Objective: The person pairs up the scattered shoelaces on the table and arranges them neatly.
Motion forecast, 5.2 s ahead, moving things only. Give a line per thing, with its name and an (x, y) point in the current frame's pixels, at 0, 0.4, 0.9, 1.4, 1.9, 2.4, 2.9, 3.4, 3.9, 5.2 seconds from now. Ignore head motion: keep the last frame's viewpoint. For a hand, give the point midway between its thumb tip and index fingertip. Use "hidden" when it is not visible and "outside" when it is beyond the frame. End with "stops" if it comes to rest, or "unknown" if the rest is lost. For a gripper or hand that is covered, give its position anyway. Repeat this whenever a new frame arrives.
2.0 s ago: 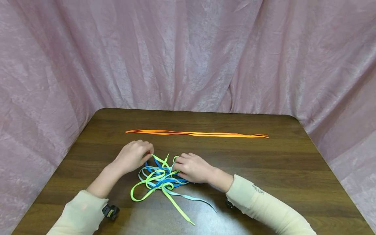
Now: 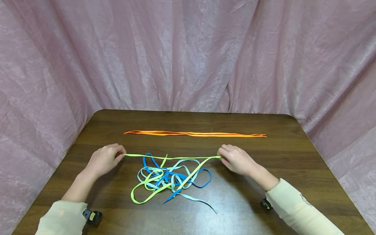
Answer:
neon green shoelace: (197, 158) (197, 156) (194, 155) (191, 152) (190, 150) (190, 148) (192, 146) (193, 142) stops
left hand: (123, 155) (123, 156) (121, 156) (118, 155) (118, 150) (115, 147) (118, 146) (120, 142) (121, 141) (125, 140)
right hand: (218, 157) (224, 155) (233, 154) (242, 152) (250, 148) (259, 148) (261, 147) (262, 142) (261, 141) (259, 143)

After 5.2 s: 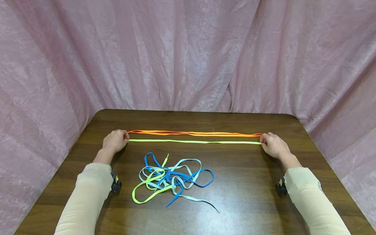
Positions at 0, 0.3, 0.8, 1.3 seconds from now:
left hand: (126, 139) (124, 140) (123, 143) (136, 144)
right hand: (260, 143) (260, 144) (256, 144) (241, 146)

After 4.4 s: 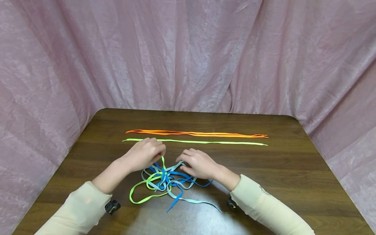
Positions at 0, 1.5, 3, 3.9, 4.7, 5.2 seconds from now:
neon green shoelace: (149, 180) (160, 176) (194, 164) (193, 157) (193, 156) (192, 153)
left hand: (159, 155) (154, 153) (133, 152) (122, 152) (119, 150) (119, 149)
right hand: (177, 164) (175, 165) (206, 166) (231, 158) (249, 154) (256, 154)

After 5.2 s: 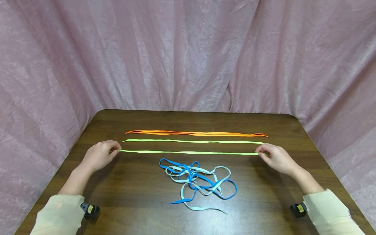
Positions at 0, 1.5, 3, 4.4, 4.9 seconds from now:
neon green shoelace: (192, 153) (192, 152) (193, 143) stops
left hand: (119, 150) (115, 149) (119, 142) stops
right hand: (256, 153) (265, 151) (261, 142) (260, 143) (257, 143)

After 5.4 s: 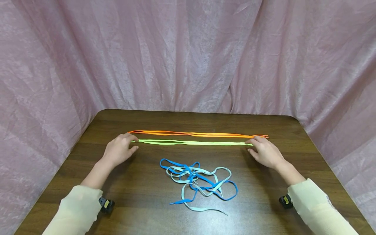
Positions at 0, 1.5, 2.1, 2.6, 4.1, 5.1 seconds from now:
blue shoelace: (209, 180) (209, 180) (205, 179) (195, 193) (199, 185) (204, 175)
left hand: (137, 145) (177, 197) (176, 202) (177, 199) (168, 182) (148, 174)
right hand: (245, 147) (214, 172) (204, 182) (196, 189) (206, 185) (226, 176)

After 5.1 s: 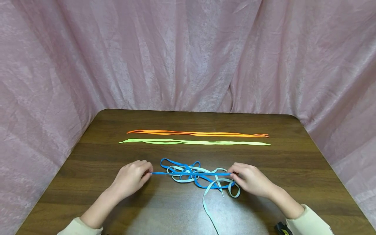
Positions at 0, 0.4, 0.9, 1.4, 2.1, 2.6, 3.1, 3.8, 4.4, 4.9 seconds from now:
blue shoelace: (204, 174) (203, 173) (203, 171) (200, 170) (197, 167) (195, 164) (194, 162) (193, 156) (194, 153) (195, 152)
left hand: (149, 173) (144, 172) (136, 169) (126, 166) (116, 164) (112, 160) (112, 158) (117, 151) (122, 149) (124, 150)
right hand: (227, 175) (233, 174) (240, 173) (247, 171) (257, 168) (263, 166) (265, 162) (261, 156) (262, 152) (263, 153)

